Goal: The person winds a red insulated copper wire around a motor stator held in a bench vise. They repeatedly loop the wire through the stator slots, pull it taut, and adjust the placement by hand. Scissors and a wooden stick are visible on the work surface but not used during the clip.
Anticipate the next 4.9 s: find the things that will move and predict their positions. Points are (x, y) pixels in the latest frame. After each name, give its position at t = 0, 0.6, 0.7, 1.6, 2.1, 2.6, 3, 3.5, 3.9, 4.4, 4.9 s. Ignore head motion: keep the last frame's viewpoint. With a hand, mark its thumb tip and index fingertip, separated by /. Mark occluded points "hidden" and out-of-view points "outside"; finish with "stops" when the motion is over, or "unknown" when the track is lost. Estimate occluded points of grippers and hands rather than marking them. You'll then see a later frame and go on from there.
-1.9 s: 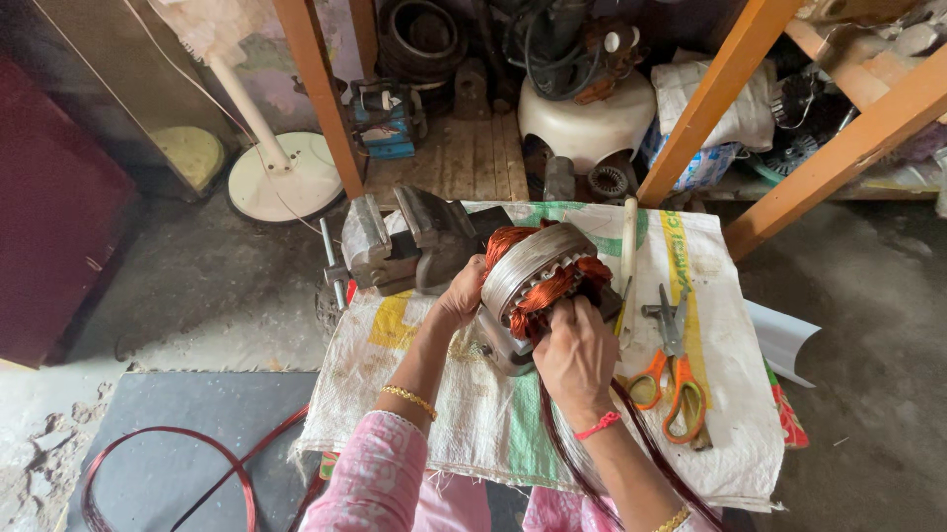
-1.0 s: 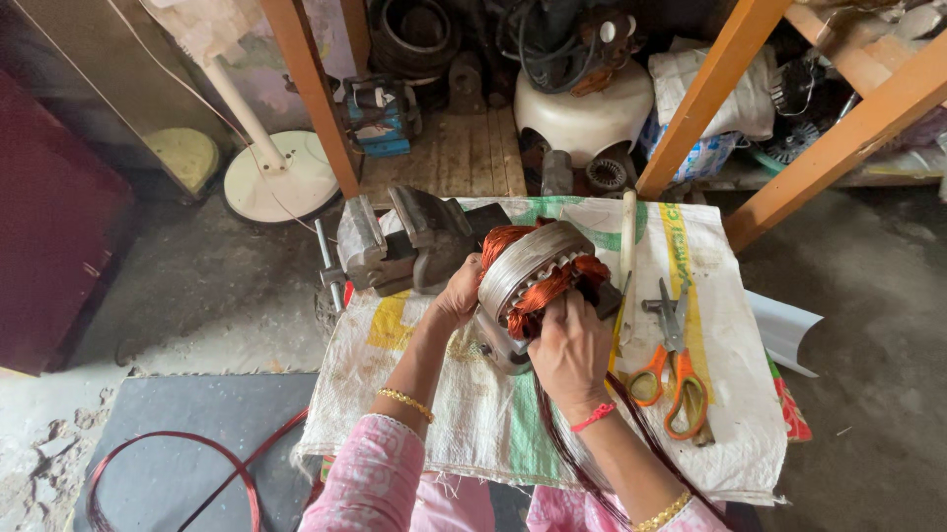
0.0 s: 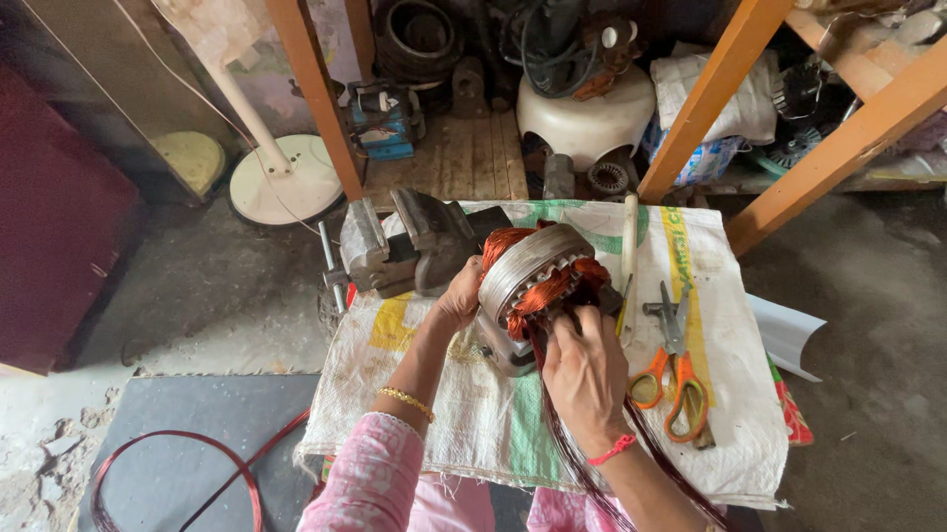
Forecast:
motor stator with copper windings: (540, 276) (538, 275) (540, 277) (542, 284) (548, 289) stops
dark red copper wire bundle: (567, 451) (565, 444) (566, 447) (569, 455) (564, 446) (558, 446) (562, 441) (561, 442) (560, 433) (559, 432) (562, 447)
left hand: (495, 259)/(510, 267) (498, 257)/(515, 262) (497, 259)/(513, 262) (557, 184)/(578, 190) (599, 255)/(594, 248) stops
right hand: (555, 341)/(560, 325) (565, 334)/(565, 323) (564, 333)/(561, 320) (555, 332)/(564, 335) (556, 336)/(559, 330) (544, 338)/(550, 325) (578, 329)/(568, 315) (566, 328)/(553, 316) (567, 326)/(552, 314) (566, 333)/(552, 318) (561, 333)/(551, 317)

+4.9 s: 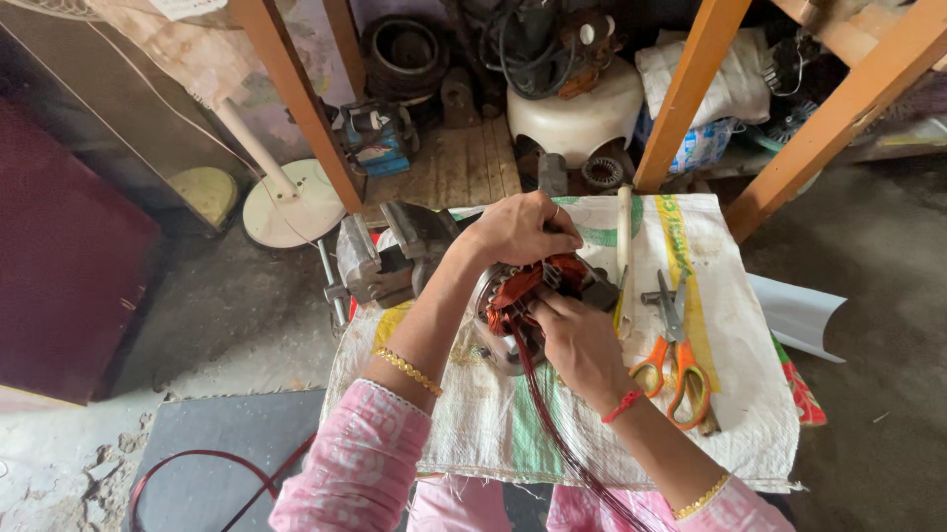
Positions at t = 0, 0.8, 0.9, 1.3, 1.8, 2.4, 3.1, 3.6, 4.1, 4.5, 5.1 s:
dark red copper wire bundle: (553, 432) (548, 425) (548, 429) (553, 435) (550, 428) (546, 419) (544, 417) (542, 415) (543, 421) (544, 428) (544, 419)
right hand: (545, 321)/(534, 307) (528, 320)/(553, 330) (526, 324)/(561, 338) (532, 337)/(560, 336) (529, 311)/(578, 224) (524, 310)/(565, 228) (537, 309)/(568, 249) (532, 304)/(569, 250) (533, 323)/(546, 311) (541, 327)/(546, 321) (533, 322)/(536, 317)

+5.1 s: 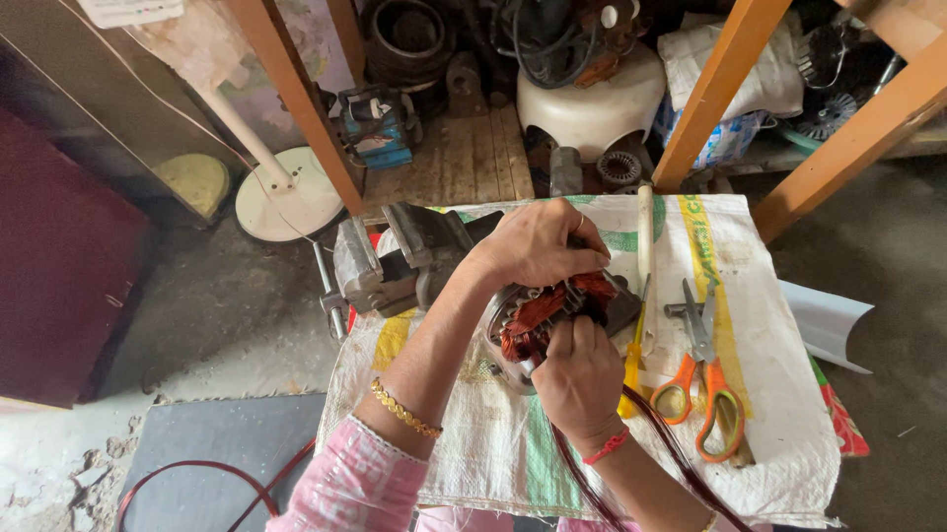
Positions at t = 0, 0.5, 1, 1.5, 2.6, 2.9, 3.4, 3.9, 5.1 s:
dark red copper wire bundle: (568, 458) (574, 464) (572, 471) (571, 471) (568, 459) (566, 463) (567, 469) (566, 457) (567, 485)
right hand: (554, 345)/(559, 341) (549, 340)/(556, 328) (566, 348)/(557, 325) (558, 360)/(560, 345) (544, 330)/(616, 248) (544, 327)/(621, 248) (569, 321)/(585, 274) (558, 323)/(562, 289) (575, 332)/(599, 310)

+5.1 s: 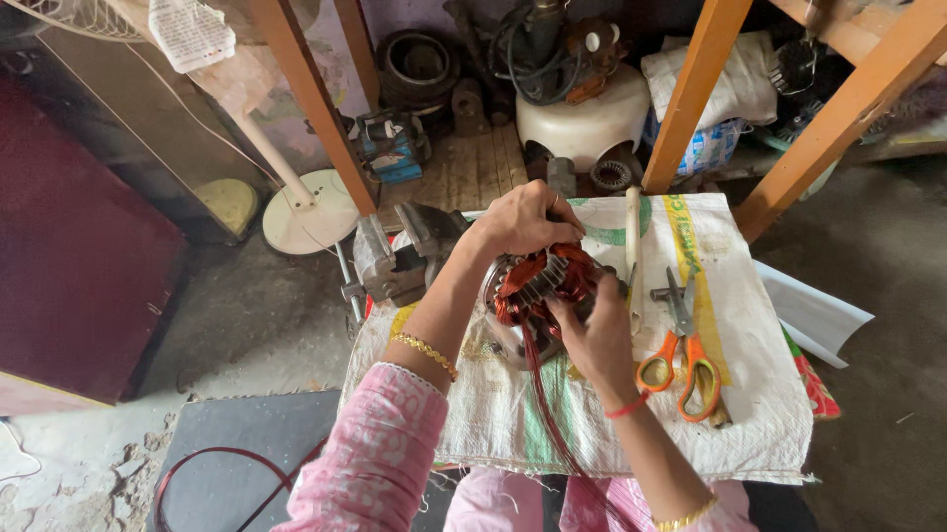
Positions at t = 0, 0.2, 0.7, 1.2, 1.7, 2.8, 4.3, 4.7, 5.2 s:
dark red copper wire bundle: (550, 429) (552, 428) (547, 416) (554, 422) (566, 440) (673, 356) (622, 408) (622, 408) (712, 366)
left hand: (574, 236)/(577, 226) (575, 238)/(579, 228) (572, 235)/(577, 226) (577, 234)/(575, 217) (575, 239)/(572, 224) (565, 211)/(554, 199) (523, 213)/(516, 216) (514, 221)/(511, 222) (478, 226)/(482, 232)
right hand: (556, 299)/(577, 281) (541, 323)/(559, 324) (550, 319)/(558, 316) (566, 331)/(566, 324) (550, 320)/(560, 328) (780, 399)/(778, 395) (560, 274)/(555, 219) (585, 278)/(606, 234) (538, 337)/(551, 308)

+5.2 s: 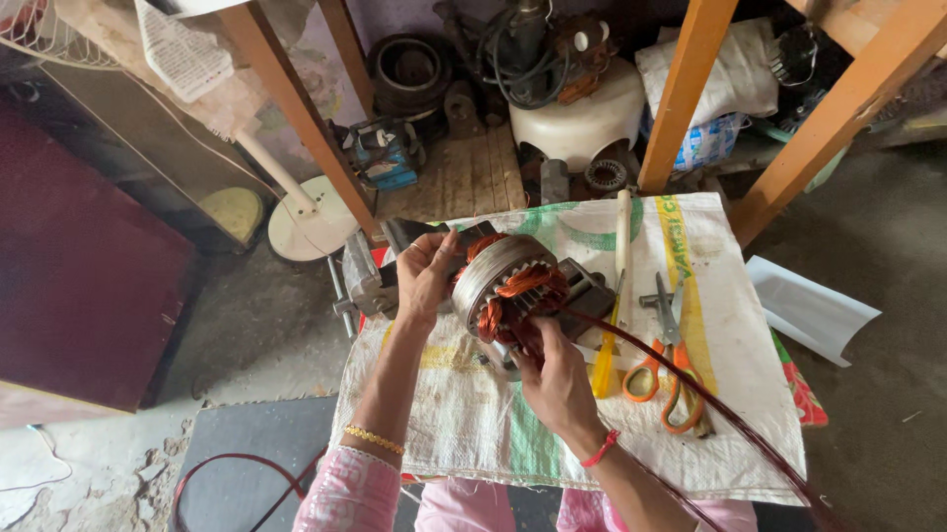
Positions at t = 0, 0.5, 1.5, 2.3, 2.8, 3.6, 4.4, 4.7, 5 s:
left hand: (455, 238)/(461, 243) (480, 262)/(491, 251) (475, 255)/(483, 247) (440, 261)/(425, 250) (470, 269)/(473, 259) (471, 253)/(477, 246) (511, 268)/(514, 256) (506, 263)/(502, 240) (509, 270)/(513, 249)
right hand: (517, 351)/(529, 321) (526, 328)/(526, 321) (524, 316)/(524, 327) (525, 305)/(525, 302) (526, 308)/(521, 300) (510, 311)/(515, 283) (514, 307)/(526, 308) (526, 312)/(532, 310) (525, 315)/(531, 312)

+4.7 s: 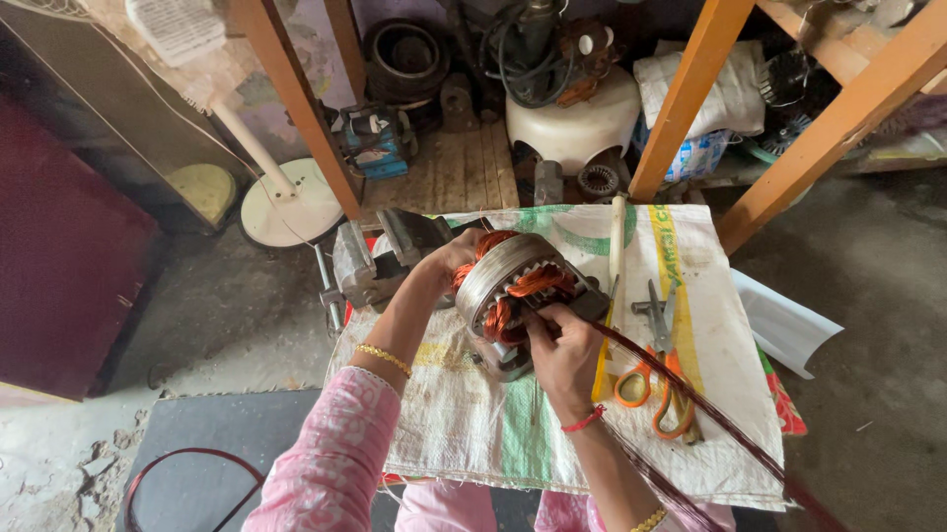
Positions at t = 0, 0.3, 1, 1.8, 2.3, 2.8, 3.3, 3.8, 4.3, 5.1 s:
dark red copper wire bundle: (685, 389) (685, 386) (686, 389) (687, 379) (689, 385) (695, 375) (695, 372) (685, 361) stops
left hand: (505, 264)/(499, 240) (508, 271)/(511, 250) (502, 273)/(498, 256) (495, 257)/(494, 246) (495, 295)/(504, 246) (503, 275)/(507, 244) (494, 296)/(508, 242) (499, 289)/(511, 244) (495, 291)/(499, 262) (500, 290)/(501, 275)

